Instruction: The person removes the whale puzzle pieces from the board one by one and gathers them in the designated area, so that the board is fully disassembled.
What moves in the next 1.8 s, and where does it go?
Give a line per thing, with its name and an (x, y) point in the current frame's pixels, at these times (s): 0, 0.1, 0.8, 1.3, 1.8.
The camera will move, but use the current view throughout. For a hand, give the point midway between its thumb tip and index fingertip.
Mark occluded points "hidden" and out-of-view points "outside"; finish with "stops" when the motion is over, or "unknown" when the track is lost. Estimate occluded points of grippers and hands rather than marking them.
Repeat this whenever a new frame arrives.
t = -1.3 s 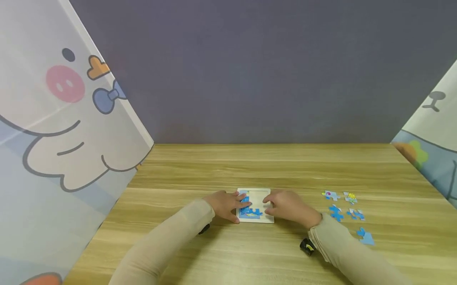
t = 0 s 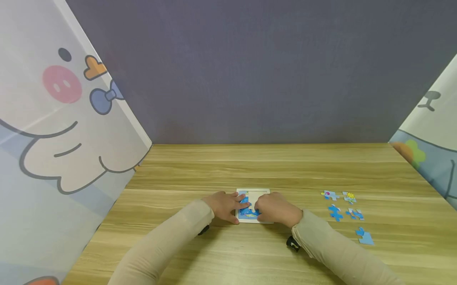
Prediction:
blue puzzle edge piece with pale border: (254, 214) (254, 214) (253, 214) (258, 214) (279, 213)
right hand: (259, 220) (259, 220) (258, 217) (266, 217) (286, 215)

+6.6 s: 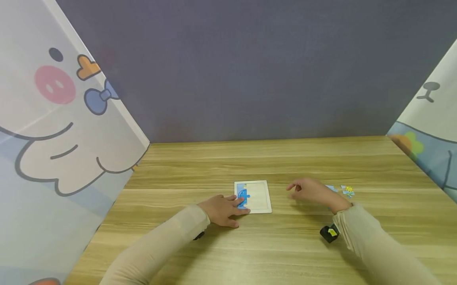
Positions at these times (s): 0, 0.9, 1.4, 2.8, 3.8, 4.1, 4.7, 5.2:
right hand: (290, 196) (262, 194) (255, 195) (249, 196) (248, 195) (248, 195) (247, 190) (247, 189)

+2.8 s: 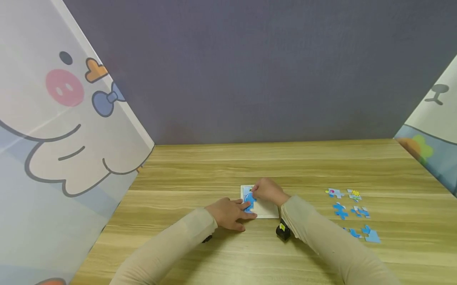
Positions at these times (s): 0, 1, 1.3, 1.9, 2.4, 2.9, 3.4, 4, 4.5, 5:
light blue puzzle corner piece with spout: (248, 191) (247, 190) (246, 191) (246, 190) (247, 190) (252, 189) (274, 184) (303, 181) (314, 182) (314, 184)
left hand: (252, 228) (251, 228) (251, 228) (251, 228) (251, 227) (251, 226) (251, 224) (252, 212) stops
right hand: (253, 199) (252, 197) (253, 198) (251, 193) (251, 192) (256, 189) (279, 184) (309, 181) (321, 182) (321, 184)

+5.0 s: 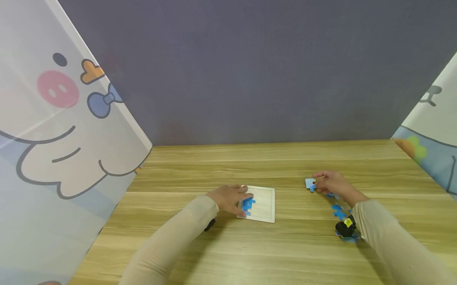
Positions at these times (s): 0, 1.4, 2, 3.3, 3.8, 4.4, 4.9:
right hand: (318, 184) (314, 191) (301, 186) (252, 204) stops

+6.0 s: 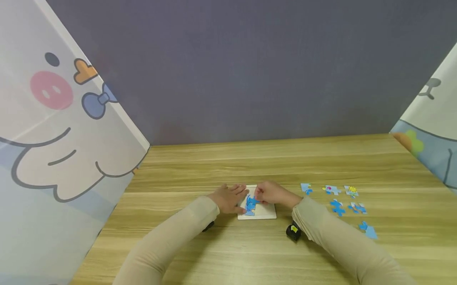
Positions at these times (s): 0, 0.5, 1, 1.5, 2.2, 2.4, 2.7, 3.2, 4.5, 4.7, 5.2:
blue puzzle edge piece with white curve: (251, 202) (257, 194) (293, 189) (316, 196) (314, 204) (313, 205) (315, 205) (315, 206) hidden hidden (314, 204)
right hand: (257, 202) (262, 195) (300, 191) (324, 197) (321, 204) (320, 205) (322, 205) (321, 206) (277, 202) (269, 205) (260, 212)

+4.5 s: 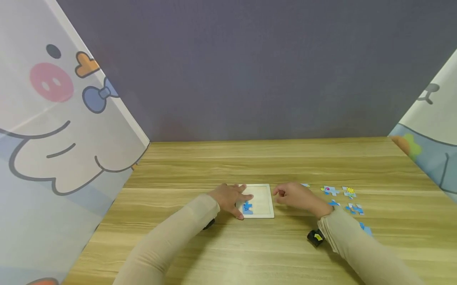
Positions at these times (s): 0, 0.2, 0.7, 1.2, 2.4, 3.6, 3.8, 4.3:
two-tone blue puzzle corner piece: (247, 209) (247, 209) (247, 209) (248, 209) (247, 209) (292, 211) (302, 217) (313, 224)
right hand: (276, 202) (268, 205) (259, 211) (254, 217) (253, 221) (303, 224) (315, 232) (325, 238)

